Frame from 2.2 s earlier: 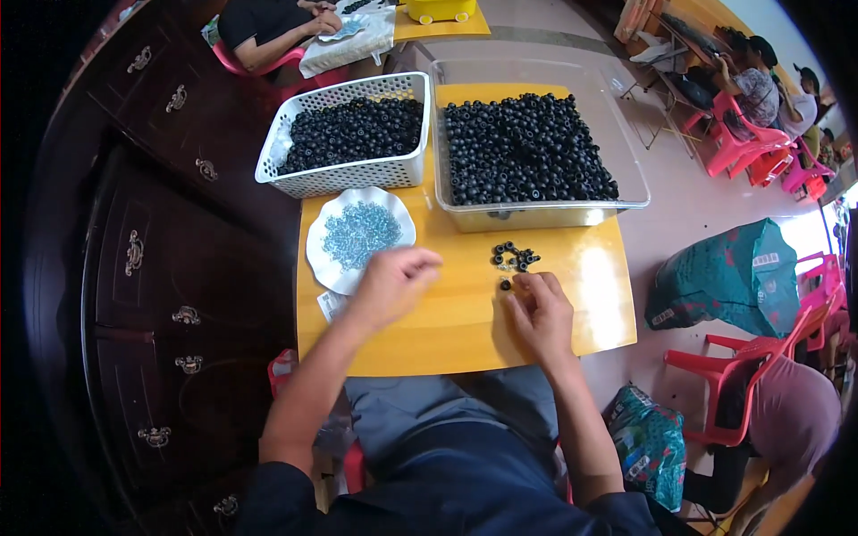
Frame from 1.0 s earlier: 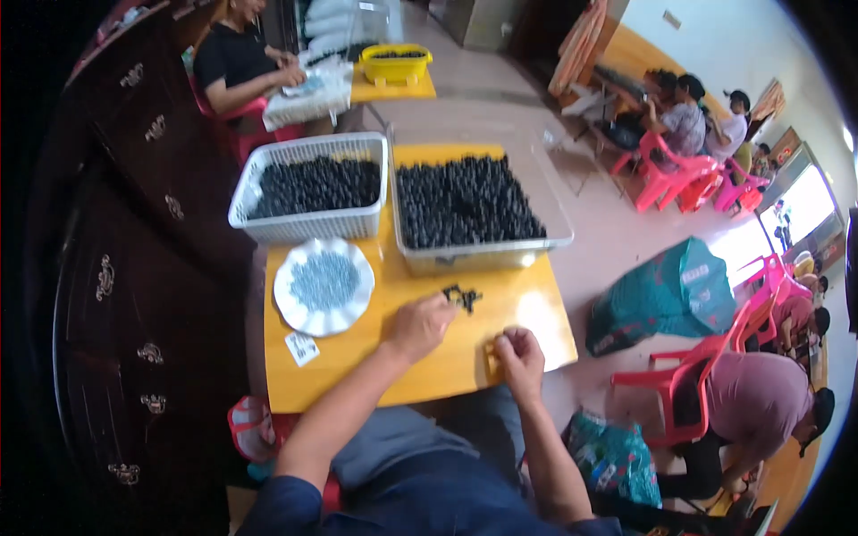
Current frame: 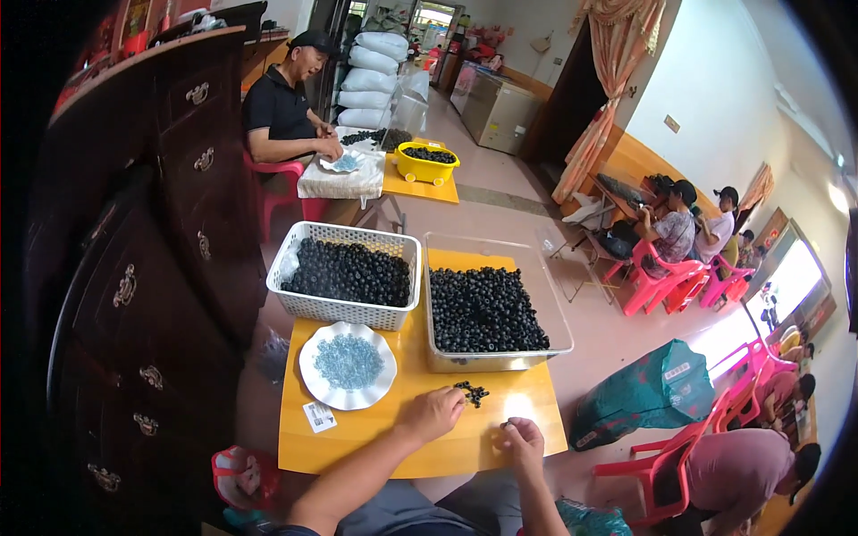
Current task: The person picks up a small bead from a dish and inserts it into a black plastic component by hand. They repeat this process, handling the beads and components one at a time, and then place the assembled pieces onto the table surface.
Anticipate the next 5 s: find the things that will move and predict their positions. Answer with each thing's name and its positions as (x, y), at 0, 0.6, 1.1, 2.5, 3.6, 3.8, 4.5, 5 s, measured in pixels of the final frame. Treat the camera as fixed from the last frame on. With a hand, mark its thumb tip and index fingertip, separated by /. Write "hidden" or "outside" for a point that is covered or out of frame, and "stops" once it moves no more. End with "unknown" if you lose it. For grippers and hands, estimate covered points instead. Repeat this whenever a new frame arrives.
round black plastic component: (505, 425) (501, 422) (487, 412) (477, 430) (500, 437) (502, 436) (501, 432) (486, 434)
left hand: (461, 405)/(460, 401) (462, 404)/(462, 401) (460, 404)/(461, 402) (469, 434)/(473, 431) (477, 400)/(475, 396) (478, 397)/(475, 395) (488, 430)/(487, 422) (483, 438)/(483, 433)
right hand: (508, 426)/(510, 421) (509, 424)/(505, 415) (490, 420)/(490, 410) (489, 429)/(478, 423) (509, 437)/(501, 433) (511, 435)/(503, 431) (509, 432)/(501, 426) (493, 434)/(479, 429)

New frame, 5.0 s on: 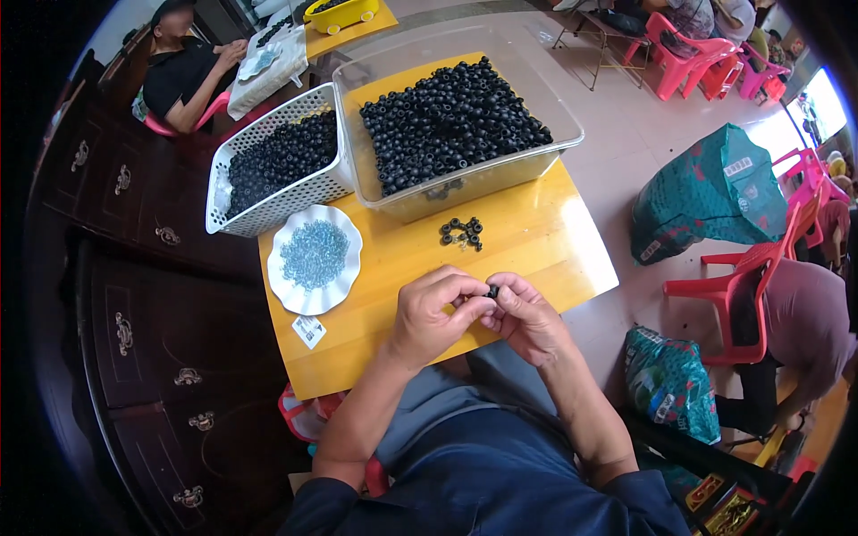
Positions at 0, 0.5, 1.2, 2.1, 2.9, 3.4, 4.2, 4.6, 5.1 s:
round black plastic component: (492, 291) (485, 297) (472, 330) (461, 332) hidden hidden hidden hidden hidden
left hand: (486, 300)/(482, 293) (478, 307)/(470, 301) (478, 350)/(475, 324) (468, 343)/(461, 330) (347, 233)/(351, 222) (467, 256)/(468, 245) (472, 260)/(466, 258) (467, 259)/(467, 257) (461, 267)/(456, 265)
right hand: (506, 287)/(490, 281) (495, 299)/(485, 286) (481, 326)/(483, 309) (468, 329)/(470, 318) (481, 292)/(481, 288) (482, 249)/(490, 240) (483, 248)/(482, 237) (480, 252)/(489, 248) (482, 262)/(490, 253)

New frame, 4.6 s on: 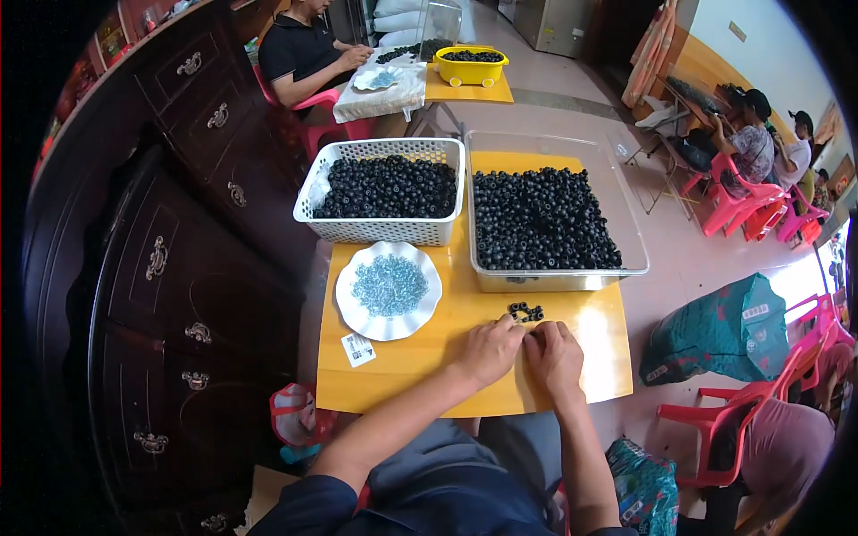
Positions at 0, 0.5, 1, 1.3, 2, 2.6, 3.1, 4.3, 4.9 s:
round black plastic component: hidden (534, 339) (529, 352) (526, 350) hidden hidden hidden hidden (536, 370)
small clear blue bead: hidden hidden hidden hidden hidden hidden hidden (509, 359) (526, 371)
left hand: (519, 339)/(519, 336) (511, 343)/(508, 341) (502, 347)/(498, 343) (496, 344)/(491, 340) (511, 362)/(509, 359) (515, 367)/(523, 348) (508, 367)/(509, 361) (504, 361)/(504, 358) (520, 373)/(520, 368)
right hand: (531, 336)/(540, 335) (532, 345)/(541, 340) (526, 357)/(531, 347) (523, 356)/(526, 348) (522, 351)/(512, 361) (521, 358)/(512, 370) (518, 360)/(513, 369) (539, 355)/(519, 355) (544, 374)/(533, 362)

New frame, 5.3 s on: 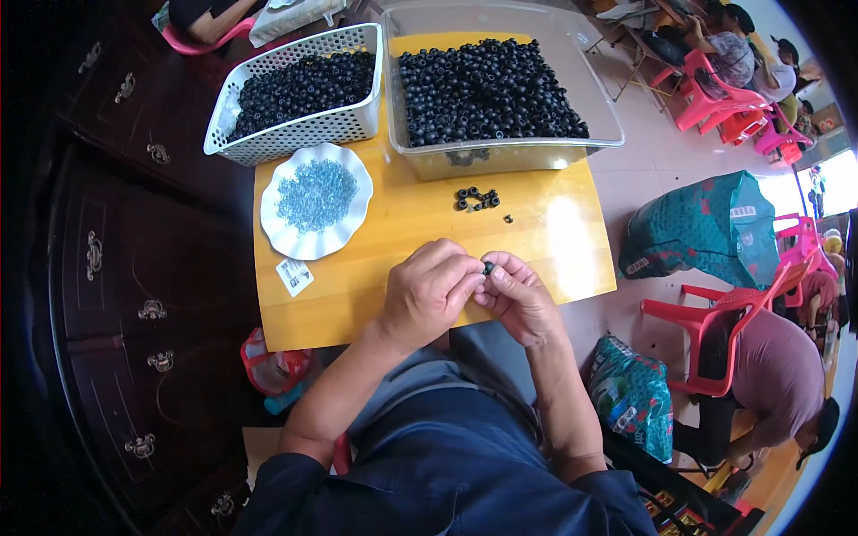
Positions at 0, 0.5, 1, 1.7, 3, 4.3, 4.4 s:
round black plastic component: (488, 268) (481, 278) (507, 273) (533, 266) (494, 272) stops
left hand: (476, 275)/(475, 270) (476, 284)/(477, 271) (482, 223)/(486, 205) (499, 227)/(498, 227) (480, 279)/(481, 275) stops
right hand: (497, 270)/(486, 262) (492, 279)/(481, 271) (518, 271)/(507, 266) (543, 266)/(531, 256) (505, 271)/(491, 262) stops

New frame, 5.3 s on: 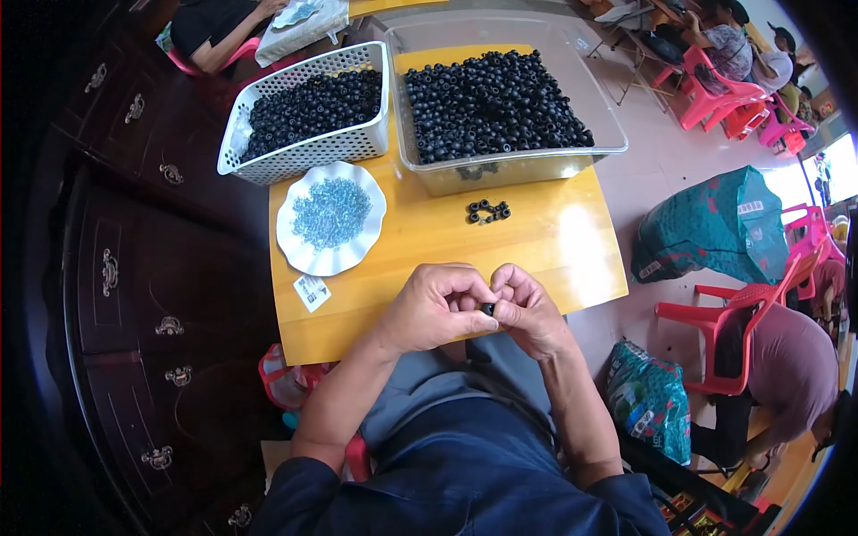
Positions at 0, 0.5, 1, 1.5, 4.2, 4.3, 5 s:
left hand: (492, 327)/(491, 309) (496, 324)/(495, 303) (491, 314)/(493, 300) (473, 303)/(487, 289) (440, 283)/(442, 277) stops
right hand: (494, 307)/(496, 291) (498, 307)/(500, 291) (495, 306)/(511, 295) (484, 300)/(499, 298) (479, 134)/(477, 113) (474, 137)/(473, 115) (449, 149)/(467, 128)

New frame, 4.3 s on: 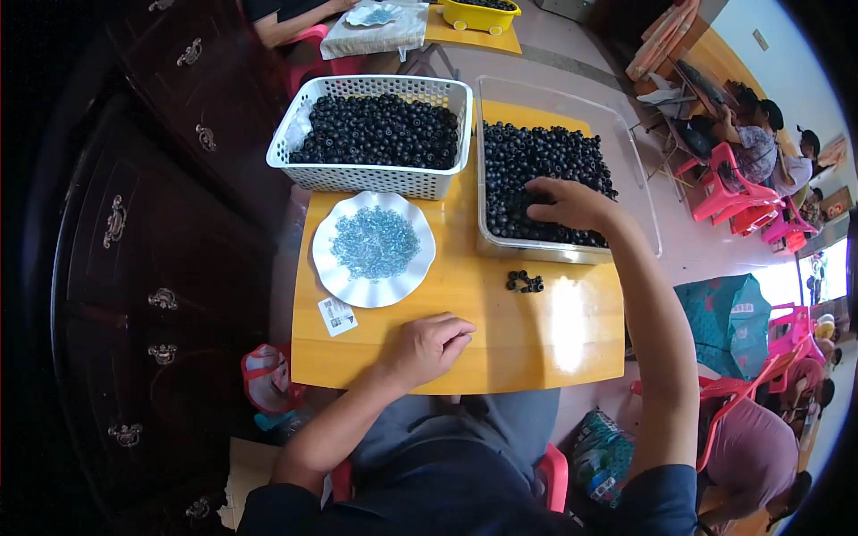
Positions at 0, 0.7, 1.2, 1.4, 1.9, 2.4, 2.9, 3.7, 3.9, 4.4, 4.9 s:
handful of black plastic components: hidden hidden (525, 194) (530, 173) (660, 237) (566, 297) (547, 295) (556, 302) (549, 300) (542, 292) (539, 295)
left hand: (465, 337)/(468, 332) (467, 336)/(469, 330) (468, 333)/(469, 327) (467, 332)/(467, 328) (468, 331)/(466, 326) (504, 308)/(506, 293) (514, 296)/(517, 287) (498, 296)/(493, 296) (479, 300)/(476, 304) (478, 313)/(474, 310) (481, 313)/(479, 309)
right hand: (527, 208)/(527, 183) (498, 210)/(513, 191) (508, 201)/(515, 197) (516, 179)/(520, 182) (673, 194)/(654, 196) (558, 289)/(565, 286) (542, 295)/(551, 285) (550, 303)/(574, 281) (538, 300)/(564, 276) (537, 293)/(565, 271) (556, 309)/(574, 289)

